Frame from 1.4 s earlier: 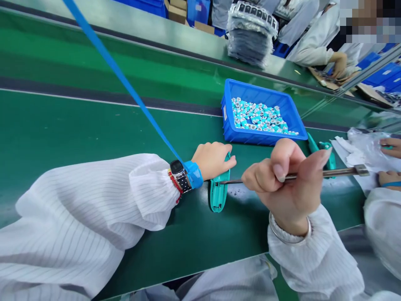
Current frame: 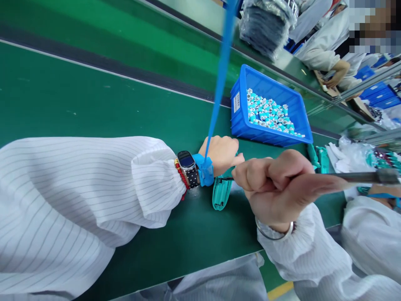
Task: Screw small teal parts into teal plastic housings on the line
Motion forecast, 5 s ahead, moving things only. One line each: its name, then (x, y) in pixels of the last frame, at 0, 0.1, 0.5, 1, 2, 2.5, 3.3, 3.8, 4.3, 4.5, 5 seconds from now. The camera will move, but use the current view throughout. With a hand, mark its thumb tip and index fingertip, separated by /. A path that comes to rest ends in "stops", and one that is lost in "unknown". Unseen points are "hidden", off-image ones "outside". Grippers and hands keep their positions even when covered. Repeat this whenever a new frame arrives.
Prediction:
thin metal rod tool: (307, 178) (298, 170) (327, 174) (313, 177) (302, 198) (289, 202) (294, 206) (289, 219) (290, 227) (285, 226) (277, 228)
teal plastic housing: (223, 182) (224, 182) (224, 179) (225, 179) (225, 176) stops

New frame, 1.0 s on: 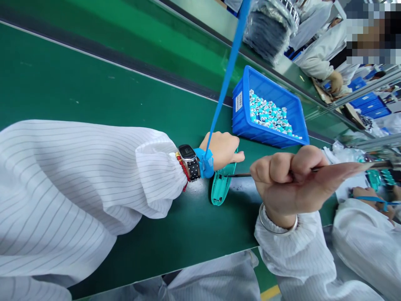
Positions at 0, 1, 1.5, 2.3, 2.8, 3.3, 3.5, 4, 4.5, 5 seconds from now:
thin metal rod tool: (310, 171) (299, 190) (288, 193) (292, 198) (287, 210) (288, 216) (283, 215) (277, 217) (331, 170) (256, 109)
teal plastic housing: (224, 176) (224, 174) (224, 175) (224, 173) (226, 174) (223, 172) (224, 172) (224, 172) (219, 168) (220, 168)
left hand: (243, 153)/(231, 150) (242, 154)/(231, 150) (243, 153)/(232, 149) (242, 152)/(231, 149) (243, 154)/(232, 148) (241, 152)/(234, 150) (241, 152)/(235, 148) (241, 151)/(235, 148) (239, 146)/(229, 148) (247, 155)/(234, 153)
right hand: (369, 149)/(306, 179) (347, 179)/(295, 203) (320, 185)/(285, 204) (332, 185)/(294, 207) (334, 201)/(292, 212) (346, 214)/(289, 222) (333, 211)/(283, 223) (320, 210)/(280, 221) (327, 143)/(301, 166) (247, 116)/(249, 115)

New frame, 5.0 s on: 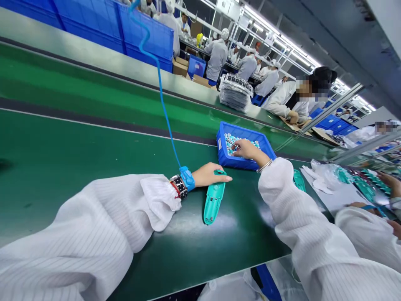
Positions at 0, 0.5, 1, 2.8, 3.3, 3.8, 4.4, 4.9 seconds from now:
thin metal rod tool: (237, 145) (240, 146) (252, 177) hidden (278, 175) (259, 180) (251, 180) (260, 180)
teal plastic housing: (214, 197) (216, 204) (223, 205) hidden hidden hidden hidden hidden
teal plastic housing: hidden hidden hidden outside (213, 203) (216, 209) stops
left hand: (234, 181)/(224, 182) (237, 178)/(228, 189) (251, 212)/(233, 215) (57, 168)/(46, 151) (226, 179)/(220, 184) (229, 182)/(223, 186) (231, 186)/(224, 190) (229, 181)/(221, 187)
right hand: (231, 151)/(233, 150) (230, 144)/(231, 145) (243, 185)/(243, 188) unknown

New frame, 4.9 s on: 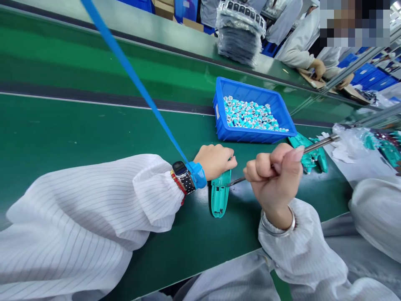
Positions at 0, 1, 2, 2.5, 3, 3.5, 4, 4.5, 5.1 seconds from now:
thin metal rod tool: (282, 161) (301, 183) (287, 228) (272, 208) (276, 190) (272, 186) (274, 105) (264, 116) (269, 152)
teal plastic housing: (221, 188) (221, 186) (224, 184) (224, 183) (223, 181) (224, 179) (220, 173) (215, 170) (234, 182)
left hand: (234, 158)/(225, 163) (231, 157)/(225, 160) (233, 157)/(227, 160) (231, 155)/(226, 156) (230, 152)/(224, 155) (234, 156)/(228, 156) (233, 151)/(228, 152) (237, 143)/(232, 149) (268, 175)/(257, 186)
right hand: (305, 147)/(283, 174) (311, 172)/(287, 198) (297, 226)/(277, 237) (269, 205)/(261, 225) (283, 183)/(269, 208) (273, 179)/(262, 203) (268, 113)/(269, 116) (256, 120)/(260, 120) (261, 164)/(257, 155)

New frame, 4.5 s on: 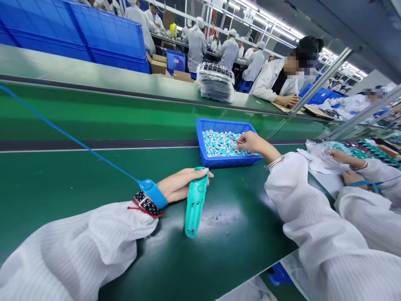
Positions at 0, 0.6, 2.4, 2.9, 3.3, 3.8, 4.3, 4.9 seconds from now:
thin metal rod tool: (242, 143) (237, 181) hidden (242, 183) (229, 182) (220, 182) (237, 183) (233, 190)
teal plastic housing: (196, 202) (206, 216) hidden hidden hidden hidden hidden hidden
teal plastic housing: hidden hidden (19, 225) (200, 208) (205, 210) (208, 213) stops
left hand: (213, 174)/(213, 179) (234, 205)/(232, 216) (66, 190)/(47, 187) (204, 177)/(200, 182) (208, 181)/(204, 186) (213, 187)/(207, 188) (209, 180)/(205, 186) (210, 181)/(206, 188)
right hand: (236, 147)/(239, 146) (229, 193)/(229, 184) unknown

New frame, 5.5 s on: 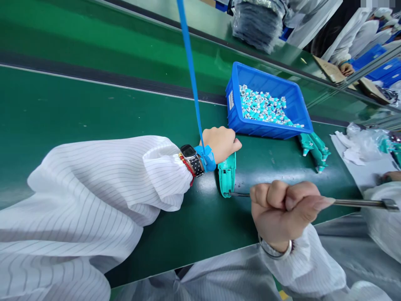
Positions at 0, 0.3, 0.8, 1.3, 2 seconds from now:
thin metal rod tool: (310, 200) (304, 194) (296, 185) (259, 104) (281, 95)
teal plastic housing: (227, 169) (228, 169) (231, 161) (230, 157) (227, 155)
left hand: (236, 141)/(228, 144) (236, 140)/(227, 144) (244, 144)/(230, 149) (246, 139)/(228, 144) (245, 139)/(234, 141)
right hand: (329, 194)/(292, 211) (315, 189)/(284, 206) (297, 177)/(274, 192) (259, 112)/(261, 111) (268, 106)/(274, 105)

